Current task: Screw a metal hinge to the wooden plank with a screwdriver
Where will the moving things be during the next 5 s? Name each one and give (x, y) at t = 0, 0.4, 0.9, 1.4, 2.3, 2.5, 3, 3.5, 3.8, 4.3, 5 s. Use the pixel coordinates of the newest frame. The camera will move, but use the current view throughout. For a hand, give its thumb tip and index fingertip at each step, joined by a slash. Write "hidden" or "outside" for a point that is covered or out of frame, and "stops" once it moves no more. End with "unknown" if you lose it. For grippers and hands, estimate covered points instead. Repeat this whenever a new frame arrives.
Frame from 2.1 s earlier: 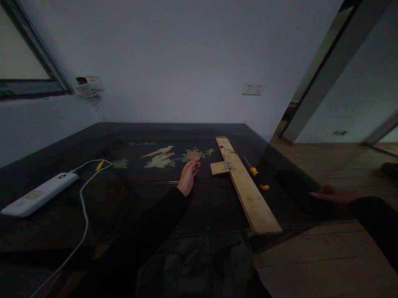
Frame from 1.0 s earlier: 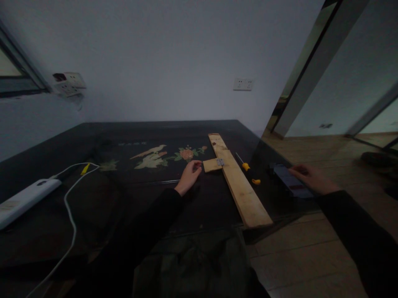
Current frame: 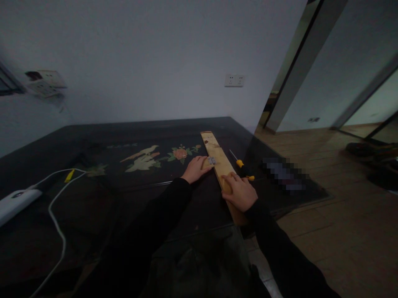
long wooden plank: (223, 171) (207, 172) (202, 179) (203, 184) stops
small wooden block: (206, 164) (190, 168) (183, 173) stops
metal hinge: (212, 161) (197, 164) (190, 169) stops
left hand: (212, 169)/(210, 159) (197, 174)/(195, 162) (189, 179)/(189, 166) stops
right hand: (224, 191)/(223, 176) (209, 197)/(210, 182) (200, 207)/(202, 189) (211, 184)/(207, 177) (192, 167)/(192, 166) (192, 166)/(192, 166) (192, 167)/(192, 167) (192, 166)/(192, 166) (191, 166)/(192, 166) (193, 161)/(195, 162) (193, 169)/(193, 168)

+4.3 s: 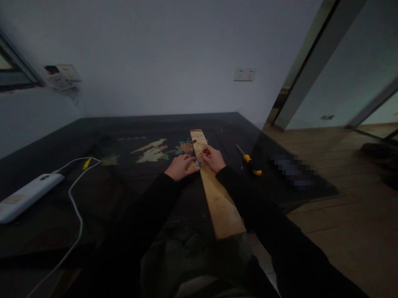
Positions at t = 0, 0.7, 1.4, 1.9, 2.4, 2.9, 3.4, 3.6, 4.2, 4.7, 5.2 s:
right hand: (201, 154)/(202, 154) (200, 161)/(201, 161) (200, 166)/(201, 165) (199, 163)/(200, 163) (199, 163)/(200, 163) (199, 163)/(201, 163) (201, 163)/(201, 162) (201, 164)/(202, 163) (201, 167)/(203, 165) (204, 165)/(202, 165) (205, 157)/(202, 156)

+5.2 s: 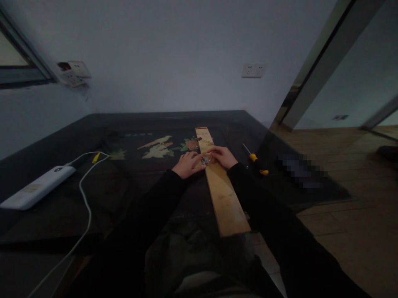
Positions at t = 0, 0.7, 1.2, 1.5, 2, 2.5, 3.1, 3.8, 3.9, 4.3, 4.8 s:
metal hinge: (205, 161) (206, 156) (209, 160) (212, 162) (212, 163) (212, 163) (212, 162) (210, 160) (210, 160) stops
left hand: (205, 168)/(205, 154) (207, 163)/(206, 151) (209, 167)/(210, 153) (212, 169)/(211, 156) (213, 170)/(211, 158) (213, 169)/(210, 158) (213, 169)/(210, 157) (213, 168)/(208, 157) stops
right hand: (211, 155)/(207, 154) (208, 151)/(208, 155) (208, 154)/(212, 159) (209, 156)/(214, 160) (209, 157)/(214, 163) (208, 158)/(213, 164) (209, 157)/(213, 159) (210, 164)/(211, 163) (210, 163)/(210, 162) (207, 160)/(209, 160) (207, 160)/(208, 160)

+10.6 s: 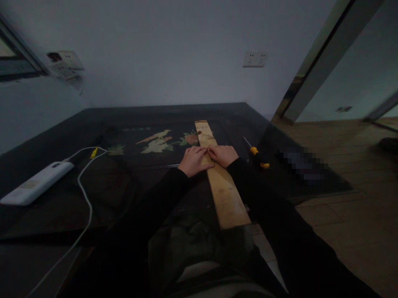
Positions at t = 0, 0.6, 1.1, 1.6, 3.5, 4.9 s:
small wooden block: (206, 161) (206, 161) (205, 160) (205, 161) (120, 148) (120, 148)
left hand: (214, 166)/(210, 151) (215, 166)/(211, 153) (215, 167)/(209, 158) (213, 169)/(209, 157) (178, 144)/(179, 143) (210, 156)/(208, 154)

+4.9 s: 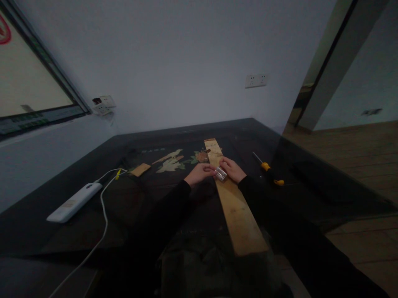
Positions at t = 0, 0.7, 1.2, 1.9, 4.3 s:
metal hinge: (221, 174) (216, 170) (159, 172) (135, 186) hidden
left hand: (219, 174)/(217, 172) (214, 170)/(210, 170) (157, 171)/(157, 173) (135, 184)/(134, 183) (141, 185)/(143, 180)
right hand: (219, 163)/(221, 166) (222, 156)/(225, 165) (224, 160)/(226, 162) (224, 159)/(226, 162) (133, 175)/(135, 175)

